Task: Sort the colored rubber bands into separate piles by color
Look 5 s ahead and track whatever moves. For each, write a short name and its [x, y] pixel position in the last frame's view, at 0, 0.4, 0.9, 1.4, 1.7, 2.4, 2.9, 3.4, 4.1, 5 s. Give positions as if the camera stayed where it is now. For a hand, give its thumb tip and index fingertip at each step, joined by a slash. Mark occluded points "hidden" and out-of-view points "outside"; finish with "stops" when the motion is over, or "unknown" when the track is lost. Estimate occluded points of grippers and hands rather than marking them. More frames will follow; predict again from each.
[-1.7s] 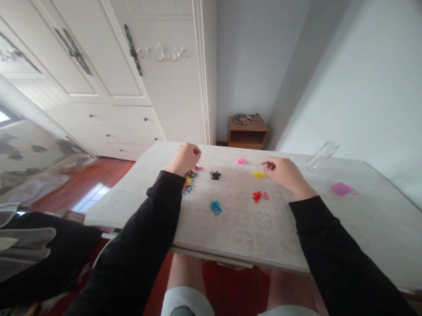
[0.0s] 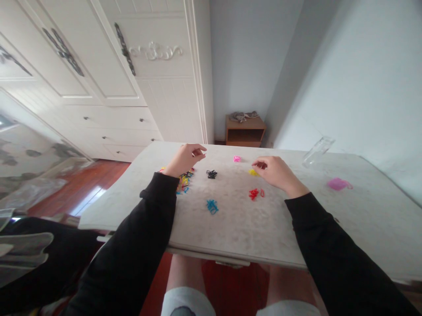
pink rubber band: hidden [227, 161] [233, 169] [232, 167] [233, 167] [234, 170] [225, 159] [234, 156] hidden hidden
red rubber band: hidden hidden [235, 170] [236, 167] [236, 166] [236, 170] [258, 151] [259, 154] [256, 156] [263, 192]
left hand: [205, 156]/[206, 154] [227, 164]/[227, 164] [233, 173]/[233, 170] [229, 165]/[233, 166] [232, 169]/[234, 169] [236, 172]/[234, 174] [226, 160]/[226, 162] [232, 153]/[232, 156] [223, 151]/[224, 156] [180, 171]/[182, 168]
right hand: [255, 167]/[253, 169] [240, 167]/[239, 171] [234, 170]/[233, 171] [240, 168]/[239, 172] [238, 167]/[238, 172] [233, 171]/[231, 172] [260, 153]/[259, 158] [262, 155]/[262, 160] [258, 157]/[259, 163] [265, 195]/[265, 193]

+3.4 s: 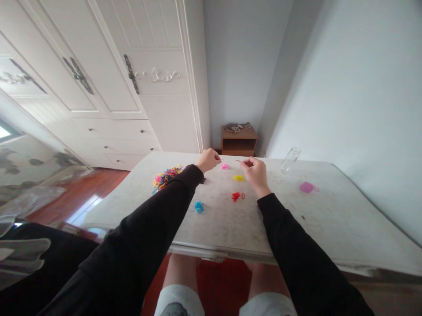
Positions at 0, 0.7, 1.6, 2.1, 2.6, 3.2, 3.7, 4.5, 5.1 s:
red rubber band: [239, 162] [237, 163] [243, 194] [240, 194] [240, 195] [241, 196] hidden hidden hidden
left hand: [220, 161]/[220, 164] [211, 159]/[212, 164] [174, 177]/[175, 175] [173, 178]/[174, 175] [174, 178]/[175, 175] [168, 177]/[168, 176] [182, 182]/[181, 179] [175, 178]/[178, 179] [175, 178]/[176, 177]
right hand: [241, 163]/[242, 167] [238, 165]/[239, 169] [245, 197]/[245, 195] [242, 197]/[241, 194] [244, 199]/[242, 196] [242, 199]/[243, 197] [241, 179]/[244, 183] [239, 180]/[242, 185] [238, 181]/[241, 186]

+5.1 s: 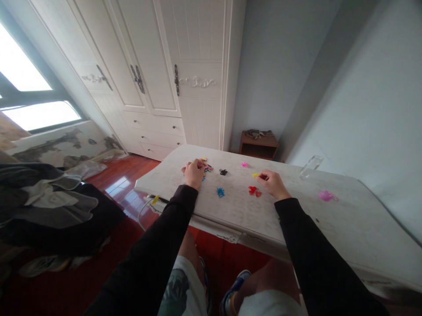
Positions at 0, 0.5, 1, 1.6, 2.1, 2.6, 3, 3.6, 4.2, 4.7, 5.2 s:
blue rubber band: hidden hidden hidden hidden hidden hidden hidden [215, 167] [219, 168] [220, 171] [233, 162]
left hand: [202, 167]/[203, 165] [201, 167]/[202, 166] [206, 169]/[207, 168] [209, 171]/[211, 170] [205, 169]/[208, 168] [209, 174]/[213, 173] [208, 171]/[211, 171] [214, 169]/[214, 169] [218, 170]/[216, 171] [219, 172]/[216, 172] [216, 170]/[218, 172]
right hand: [257, 177]/[259, 182] [255, 177]/[258, 182] [255, 178]/[258, 183] [254, 178]/[256, 184] [254, 179]/[256, 184] [254, 180]/[257, 185] [254, 180]/[256, 185] [253, 176]/[255, 181] [220, 173]/[217, 170] [220, 173]/[219, 174] [236, 162]/[236, 165]

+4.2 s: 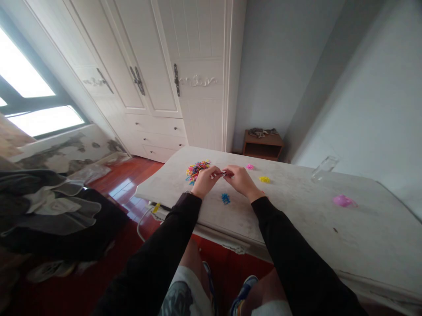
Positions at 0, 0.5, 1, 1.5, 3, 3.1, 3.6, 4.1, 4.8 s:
blue rubber band: [224, 173] [224, 176] [238, 166] [236, 168] hidden hidden hidden hidden hidden
left hand: [222, 175]/[220, 176] [223, 177]/[220, 177] [220, 175]/[222, 177] [221, 181]/[227, 176] [200, 172]/[205, 169] [197, 173]/[201, 168] [199, 177]/[204, 172] [196, 169]/[199, 168] [198, 169]/[198, 169]
right hand: [225, 178]/[221, 175] [224, 178]/[223, 180] [242, 167]/[241, 170] [240, 169]/[239, 171] [234, 183]/[230, 181] [235, 177]/[232, 177] [243, 168]/[241, 169] stops

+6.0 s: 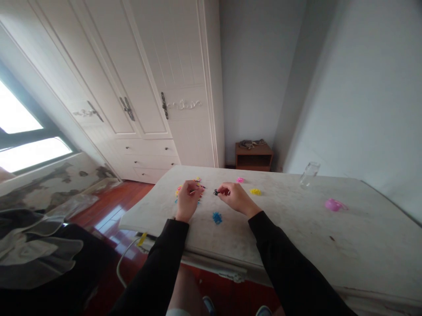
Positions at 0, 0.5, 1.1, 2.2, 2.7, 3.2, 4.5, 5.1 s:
red rubber band: [217, 191] [210, 197] [222, 183] [222, 184] [222, 185] [225, 181] [239, 175] [241, 176]
left hand: [202, 188]/[197, 188] [212, 196]/[204, 191] [196, 188]/[193, 189] [197, 196]/[196, 198] [192, 193]/[194, 197] [204, 180]/[204, 182] [240, 180]/[242, 176] [239, 180]/[241, 177]
right hand: [220, 195]/[218, 195] [213, 198]/[208, 200] [222, 184]/[219, 187] [223, 187]/[220, 190] [223, 188]/[219, 191] [226, 182]/[223, 185] [239, 176]/[239, 178] [239, 175]/[240, 177]

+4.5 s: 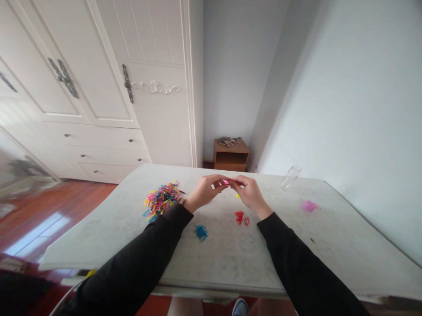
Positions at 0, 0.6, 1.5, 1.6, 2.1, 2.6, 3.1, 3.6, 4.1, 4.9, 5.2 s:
red rubber band: [227, 180] [229, 182] [229, 182] [233, 181] [241, 176] [235, 185] [243, 214] hidden hidden hidden hidden
left hand: [229, 186]/[230, 182] [227, 186]/[230, 182] [224, 184]/[225, 185] [221, 178]/[222, 179] [222, 179]/[224, 181] [201, 184]/[200, 185] [173, 207]/[171, 210] [176, 209]/[172, 211] [172, 209]/[174, 210] [165, 203]/[165, 204] [162, 206]/[164, 208]
right hand: [228, 182]/[226, 184] [228, 181]/[229, 183] [231, 181]/[231, 183] [234, 180]/[233, 179] [242, 175]/[243, 178] [235, 186]/[237, 187] [244, 216]/[245, 214] [244, 211]/[244, 209] [241, 206]/[241, 205] [239, 202]/[239, 204] [239, 202]/[239, 204]

